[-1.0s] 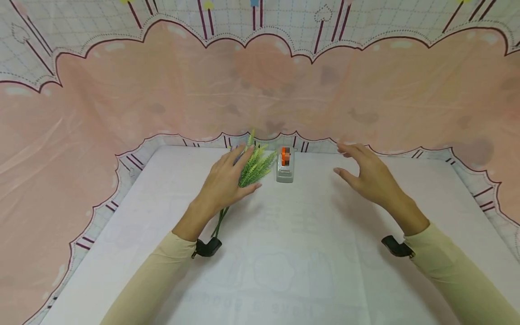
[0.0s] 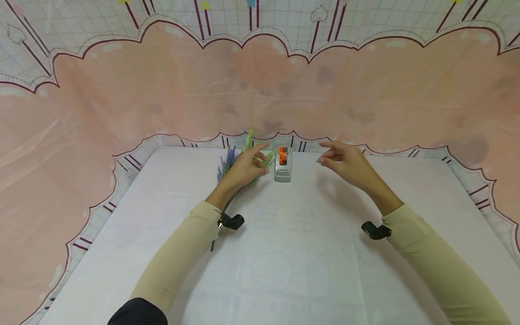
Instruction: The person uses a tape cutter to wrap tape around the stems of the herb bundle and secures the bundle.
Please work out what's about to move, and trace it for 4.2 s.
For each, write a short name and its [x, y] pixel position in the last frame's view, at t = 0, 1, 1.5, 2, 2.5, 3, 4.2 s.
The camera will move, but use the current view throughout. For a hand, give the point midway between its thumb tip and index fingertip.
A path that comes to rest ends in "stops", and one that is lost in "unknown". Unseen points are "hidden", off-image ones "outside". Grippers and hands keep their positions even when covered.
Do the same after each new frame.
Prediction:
left hand: [264, 157] [275, 156] stops
right hand: [314, 154] [296, 151] [279, 154] [272, 156] [276, 158] [278, 148] [280, 159]

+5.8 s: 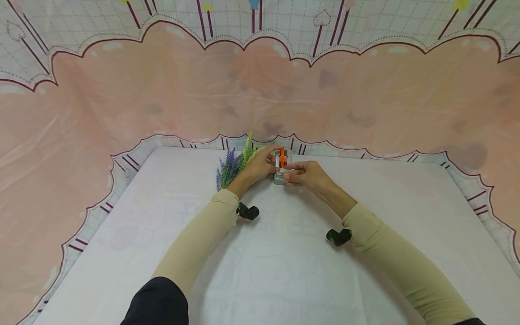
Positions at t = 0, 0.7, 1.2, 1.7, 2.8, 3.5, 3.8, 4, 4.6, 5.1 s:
strip of clear tape: [279, 164] [279, 165] [278, 167] [279, 169] [282, 181] [292, 190] [292, 189] [289, 191] [289, 195] [286, 195]
right hand: [280, 173] [278, 175] [279, 178] [279, 180] [276, 192] [278, 195] [277, 196] stops

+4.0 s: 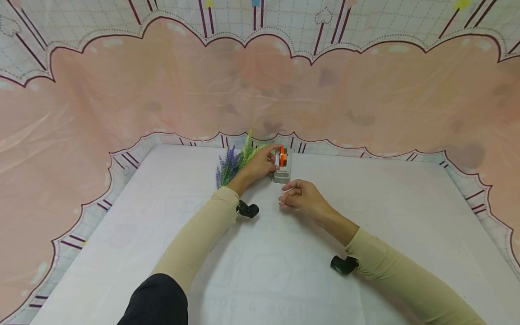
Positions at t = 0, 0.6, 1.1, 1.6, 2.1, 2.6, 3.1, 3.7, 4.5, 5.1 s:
purple and green herb bundle: [230, 175] [230, 175] [230, 175] [230, 175] [230, 175] [230, 175] [230, 175] [240, 183] [241, 184] [235, 168]
left hand: [276, 157] [275, 157] [272, 158] [265, 162] [256, 171] [234, 184] [219, 200] [223, 209] stops

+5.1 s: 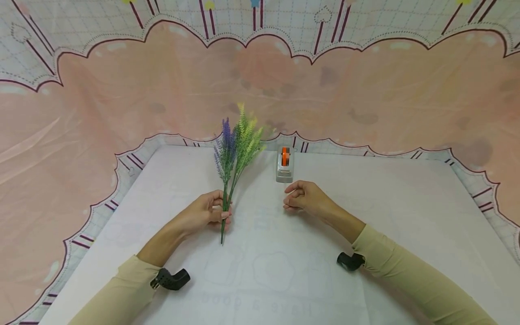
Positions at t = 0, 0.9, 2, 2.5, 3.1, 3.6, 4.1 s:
purple and green herb bundle: [233, 167] [277, 157] [308, 167] [326, 180] [329, 183] [328, 183] [332, 189]
left hand: [226, 209] [254, 198] [281, 191] [279, 194] stops

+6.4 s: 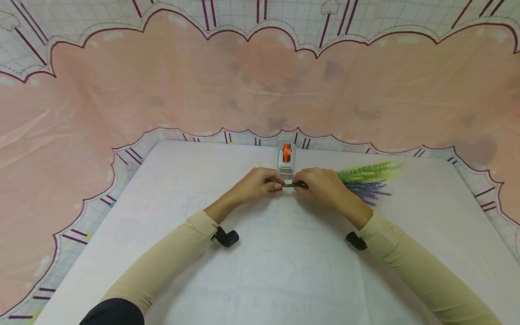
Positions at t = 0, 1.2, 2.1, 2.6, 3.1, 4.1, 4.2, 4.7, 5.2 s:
left hand: [277, 187] [278, 184] [272, 180] [269, 180] [269, 182] [272, 181] [272, 181] [271, 180] [270, 176]

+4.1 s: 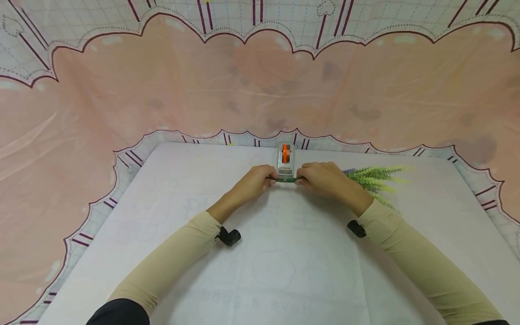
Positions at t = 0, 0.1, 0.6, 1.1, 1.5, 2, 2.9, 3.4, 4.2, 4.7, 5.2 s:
purple and green herb bundle: [348, 181] [348, 180] [342, 177] [339, 176] [339, 177] [337, 179] [339, 175] [338, 173] [339, 177] stops
strip of clear tape: [283, 180] [282, 180] [282, 179] [281, 177] [281, 176] [279, 172] stops
left hand: [271, 182] [271, 182] [270, 181] [269, 176] [270, 178] [271, 172] stops
right hand: [293, 184] [292, 184] [293, 184] [290, 183] [288, 179] [286, 178] [284, 172] stops

